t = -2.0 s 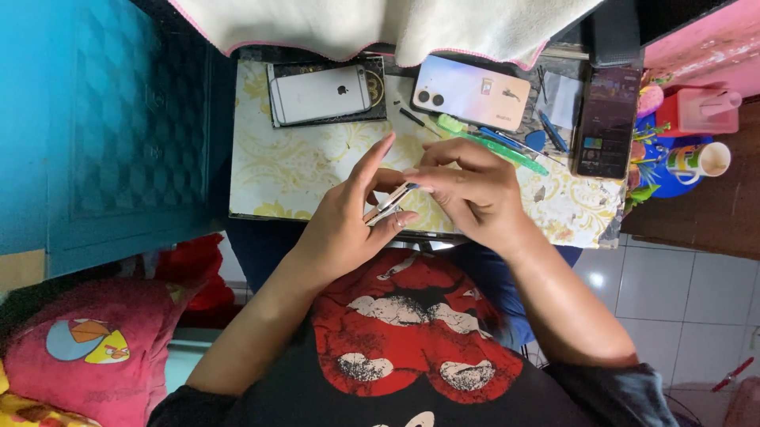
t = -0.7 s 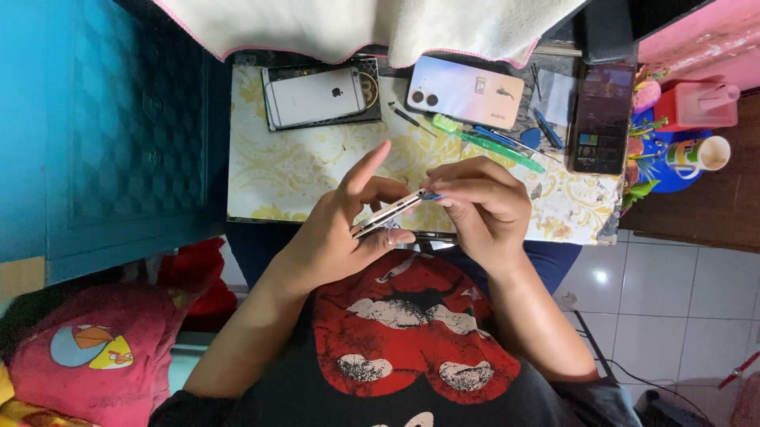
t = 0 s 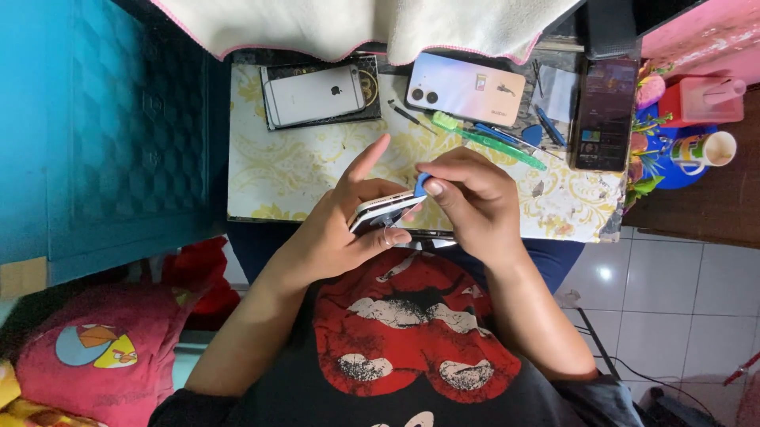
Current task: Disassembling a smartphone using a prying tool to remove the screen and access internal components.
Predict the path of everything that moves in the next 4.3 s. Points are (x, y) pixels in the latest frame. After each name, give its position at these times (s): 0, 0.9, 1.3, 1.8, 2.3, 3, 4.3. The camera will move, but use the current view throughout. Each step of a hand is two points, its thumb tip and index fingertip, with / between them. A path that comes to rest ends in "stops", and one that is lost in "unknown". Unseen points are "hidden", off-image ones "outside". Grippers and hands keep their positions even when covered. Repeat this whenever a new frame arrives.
white iPhone with orange battery: (386, 211) (360, 212) (358, 199) (353, 195) (352, 196) (351, 194) (352, 176)
blue prying pick: (422, 184) (395, 179) (406, 161) (385, 160) (387, 161) (378, 151) (381, 137)
left hand: (404, 236)/(380, 139) (336, 193)/(352, 137) (331, 178)/(334, 130) (319, 172)/(325, 133) (329, 177)/(331, 135) (331, 172)/(329, 136) (344, 144)/(342, 117)
right hand: (430, 181)/(423, 168) (400, 188)/(409, 184) (412, 165)/(415, 167) (391, 166)/(398, 162) (390, 168)/(401, 162) (381, 155)/(392, 154) (386, 139)/(394, 134)

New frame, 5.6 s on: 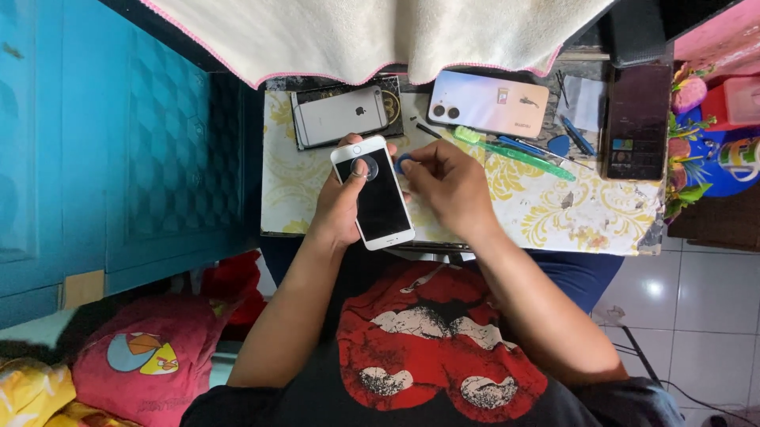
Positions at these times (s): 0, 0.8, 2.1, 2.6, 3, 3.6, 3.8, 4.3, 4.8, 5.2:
white iPhone with orange battery: (373, 193) (373, 194) (373, 191) (374, 193) (374, 193) (367, 192) (371, 189) (377, 186) (383, 187) (391, 180)
blue prying pick: (403, 163) (405, 165) (406, 172) (408, 178) (412, 184) (481, 162) stops
left hand: (367, 162)/(364, 140) (366, 163)/(364, 140) (368, 160)/(365, 137) (367, 160)/(365, 138) (364, 161)/(364, 139) (333, 163)/(351, 133) (344, 163)/(355, 133) (377, 157)/(364, 130) (340, 148)/(368, 128) (352, 126)/(366, 141)
right hand: (407, 168)/(409, 160) (407, 170)/(410, 165) (407, 173)/(409, 169) (412, 183)/(417, 176) (414, 188)/(418, 179) (484, 181)/(483, 165) (448, 187)/(451, 187) (380, 171)/(384, 160) (377, 179)/(394, 156) (410, 179)/(424, 147)

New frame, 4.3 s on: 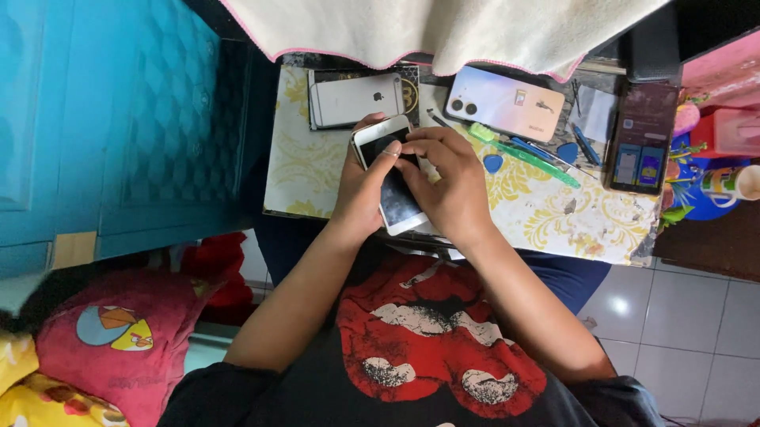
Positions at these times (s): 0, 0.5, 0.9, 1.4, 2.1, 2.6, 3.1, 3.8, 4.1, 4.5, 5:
white iPhone with orange battery: (392, 174) (400, 175) (405, 170) (423, 156) (425, 176) (412, 181) (408, 178) (400, 170) (396, 169) (393, 173) (381, 171)
green toothbrush: (525, 155) (525, 155) (525, 155) (525, 155) (525, 155) (525, 155) (525, 155) (525, 155) (525, 155) (525, 155) (503, 152)
small black screwdriver: (442, 122) (442, 122) (442, 122) (442, 122) (442, 122) (442, 122) (488, 148) (483, 158) stops
left hand: (395, 145)/(383, 117) (360, 131)/(388, 114) (373, 111)/(382, 128) (419, 197)/(426, 107) (406, 206)/(437, 140) (396, 210)/(429, 147) (387, 205)/(423, 146) (392, 200)/(414, 127) (366, 211)/(365, 131) (356, 201)/(350, 136) (364, 201)/(339, 140)
right hand: (399, 159)/(405, 147) (396, 166)/(416, 144) (426, 170)/(440, 141) (438, 170)/(441, 161) (452, 182)/(460, 166) (451, 181)/(454, 168) (465, 176)/(466, 165) (451, 198)/(445, 171) (415, 241)/(402, 215) (499, 176)/(501, 161) (519, 177)/(522, 167)

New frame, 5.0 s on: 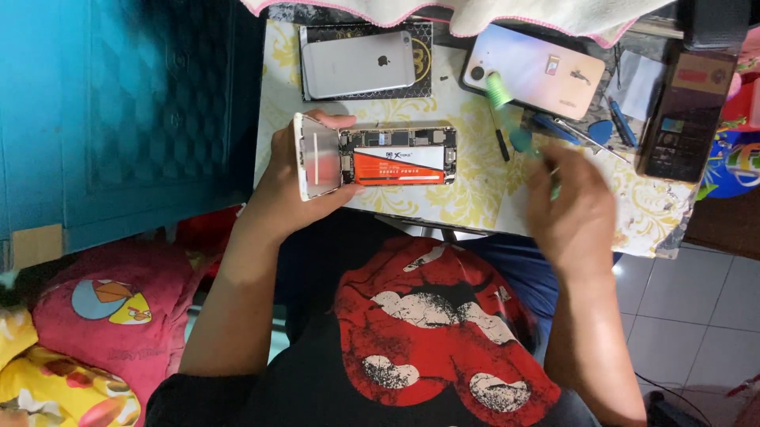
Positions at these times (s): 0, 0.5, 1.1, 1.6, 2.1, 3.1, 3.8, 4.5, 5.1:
white iPhone with orange battery: (380, 157) (377, 158) (383, 157) (379, 158) (374, 160) (364, 157) (370, 155) (370, 156) (376, 160)
green toothbrush: (520, 133) (424, 155) (431, 151) (432, 150) (414, 143) (466, 147) (466, 147) (466, 147) (462, 130)
left hand: (361, 190)/(330, 121) (353, 191)/(327, 129) (354, 190)/(343, 127) (353, 191)/(345, 126) (355, 188)/(341, 128) (359, 190)/(343, 143) (360, 179)/(344, 148) (345, 169)/(336, 160) (359, 188)/(344, 138)
right hand: (537, 163)/(541, 151) (458, 189)/(449, 171) (463, 190)/(451, 172) (465, 187)/(454, 174) (443, 182)/(435, 164) (297, 201)/(314, 119) (296, 202)/(315, 115) (308, 200)/(318, 117) (454, 152)/(476, 140)

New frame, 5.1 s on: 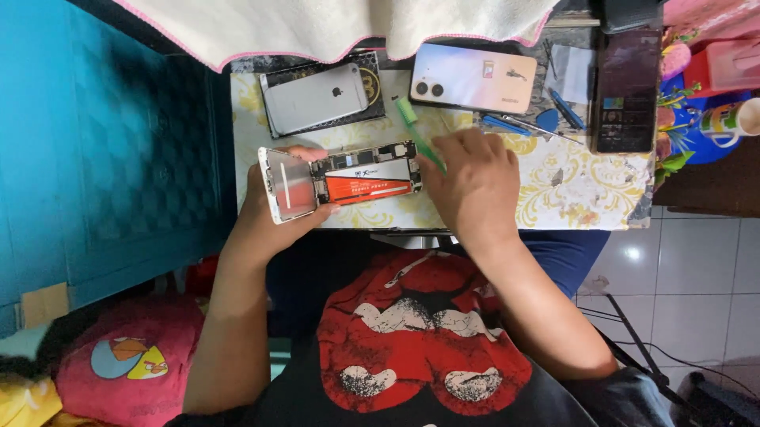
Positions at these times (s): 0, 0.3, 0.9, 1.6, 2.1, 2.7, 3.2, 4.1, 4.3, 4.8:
green toothbrush: (422, 138) (421, 130) (386, 156) (350, 174) (424, 158) (443, 163) stops
right hand: (419, 159)/(437, 145) (430, 154)/(439, 145) (415, 184)/(401, 166) (382, 194)/(364, 180) (439, 169)/(435, 160) (619, 156)/(634, 142) (623, 152)/(640, 130) (608, 160)/(676, 122) (605, 160)/(674, 120) (609, 159)/(666, 130)

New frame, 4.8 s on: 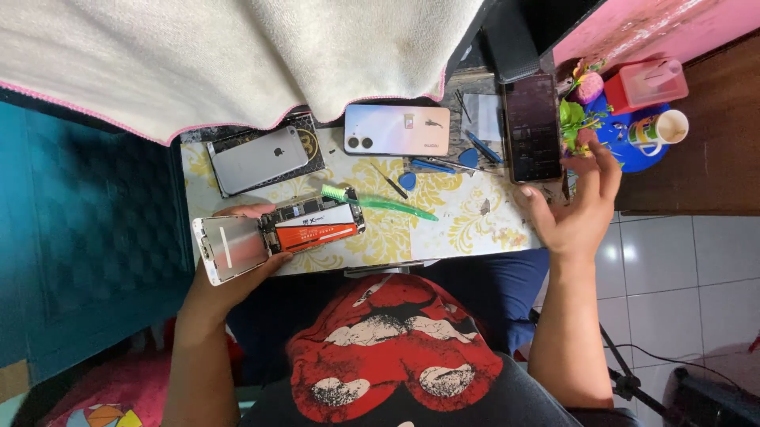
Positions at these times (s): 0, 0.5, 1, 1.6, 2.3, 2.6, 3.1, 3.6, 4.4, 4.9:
white iPhone with orange battery: (283, 231) (282, 229) (286, 227) (293, 222) (291, 222) (285, 227) (285, 228) (289, 230) (304, 214) (289, 222)
green toothbrush: (379, 203) (379, 203) (368, 204) (305, 210) (309, 210) (326, 202) (310, 210) (310, 210) (312, 210) (265, 235)
left hand: (290, 257)/(258, 218) (292, 255)/(260, 214) (285, 255)/(258, 210) (288, 259)/(242, 211) (292, 253)/(244, 203) (305, 256)/(255, 199) (285, 255)/(248, 207) (295, 262)/(252, 211) (260, 242)/(239, 239) (217, 295)/(222, 205)
right hand: (520, 185)/(563, 157) (568, 185)/(550, 170) (390, 213)/(392, 202) (349, 226)/(334, 214) (349, 226)/(333, 211) (364, 212)/(351, 204) (345, 230)/(333, 212) (345, 226)/(335, 214) (349, 232)/(332, 217) (299, 263)/(286, 244)

